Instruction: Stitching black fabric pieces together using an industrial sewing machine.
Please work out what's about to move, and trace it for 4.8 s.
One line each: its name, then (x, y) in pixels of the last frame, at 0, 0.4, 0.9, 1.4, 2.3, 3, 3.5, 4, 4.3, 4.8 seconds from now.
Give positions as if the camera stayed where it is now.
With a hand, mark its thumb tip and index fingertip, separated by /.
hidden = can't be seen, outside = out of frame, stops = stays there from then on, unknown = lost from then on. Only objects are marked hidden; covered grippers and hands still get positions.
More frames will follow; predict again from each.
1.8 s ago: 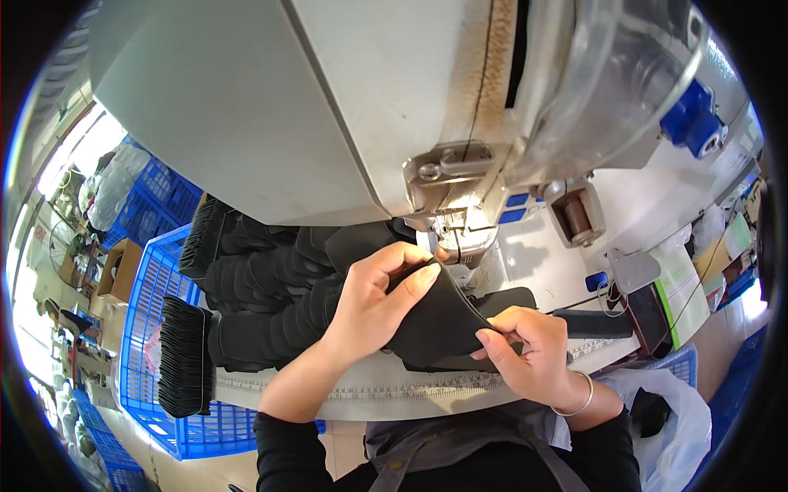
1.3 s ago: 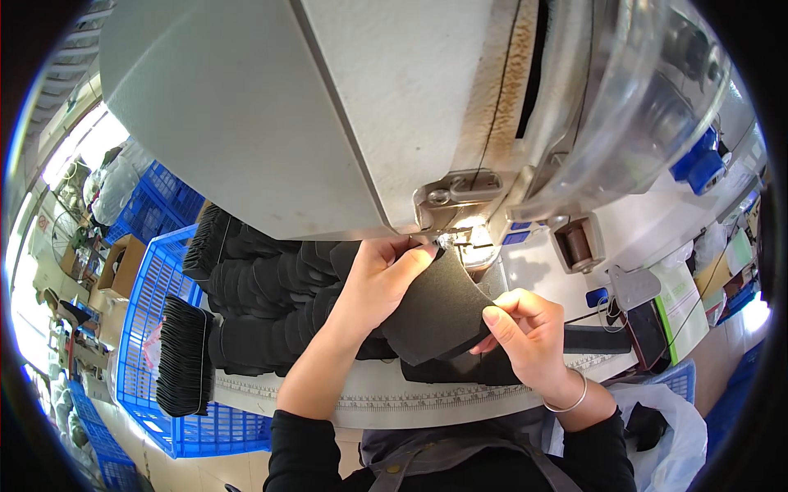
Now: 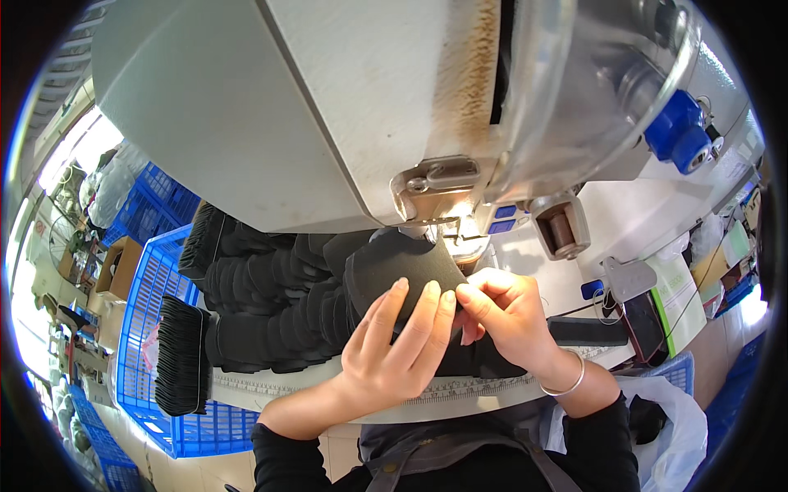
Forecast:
black fabric panel pair: (400, 273) (394, 244) (409, 254) (419, 244) (251, 325) stops
black fabric panel pair: (472, 360) (472, 360) (472, 360) (472, 360) (472, 339) (466, 336) (443, 349) (428, 312) (433, 302) (427, 300)
left hand: (432, 320)/(441, 297) (409, 277)/(419, 260) (398, 245)/(408, 240) (402, 244)/(411, 240) (406, 386)/(416, 327) (476, 385)/(462, 308) (436, 316)/(419, 316) (423, 250)/(424, 259) (425, 238)/(430, 252) (416, 244)/(426, 247)
right hand: (460, 292)/(455, 304) (463, 312)/(458, 327) (488, 325)/(481, 339) (509, 329)/(500, 339) (496, 357)/(508, 299) (476, 380)/(470, 355) (480, 364)/(475, 353) (470, 317)/(459, 323) (475, 306)/(461, 312) (474, 300)/(464, 315)

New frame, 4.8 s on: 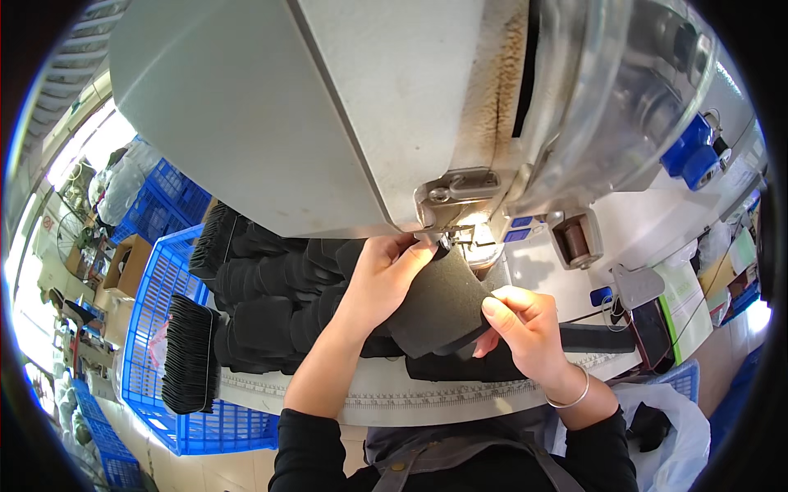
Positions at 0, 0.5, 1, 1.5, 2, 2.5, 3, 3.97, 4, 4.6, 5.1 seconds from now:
black fabric panel pair: (440, 305) (420, 288) (404, 254) (412, 261) (408, 263) (265, 312) (276, 313) stops
black fabric panel pair: (468, 368) (468, 368) (468, 368) (468, 368) (468, 368) (478, 343) (486, 377) (459, 340) (459, 339) (446, 307) (443, 303)
left hand: (429, 250)/(438, 252) (449, 337)/(463, 314) (424, 290)/(434, 270) (401, 249)/(411, 244) (386, 253)/(401, 245) (287, 338)/(279, 318) (481, 360)/(473, 344) (437, 299)/(441, 290) (435, 298)/(440, 289) (431, 245)/(438, 259) (425, 247)/(437, 250)
right hand: (484, 306)/(475, 320) (481, 305)/(472, 323) (476, 308)/(467, 326) (489, 325)/(480, 340) (504, 353)/(519, 305) (513, 331)/(524, 304) (492, 330)/(498, 302) (500, 339)/(498, 332) (500, 339)/(498, 332) (493, 307)/(487, 314) (492, 302)/(487, 313)

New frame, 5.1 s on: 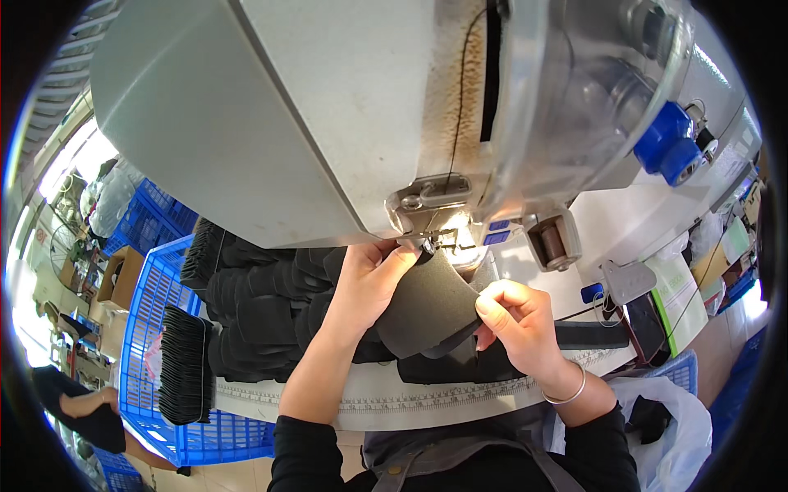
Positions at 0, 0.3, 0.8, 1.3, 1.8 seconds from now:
black fabric panel pair: (428, 307) (424, 314) (399, 279) (411, 251) (414, 261)
left hand: (411, 251)/(423, 255) (408, 257)/(410, 254) (430, 329)/(437, 304) (404, 268)/(411, 256) (401, 260)/(412, 255)
right hand: (480, 304)/(475, 315) (478, 310)/(473, 321) (456, 295)/(451, 304) (472, 319)/(470, 332) (499, 332)/(496, 336)

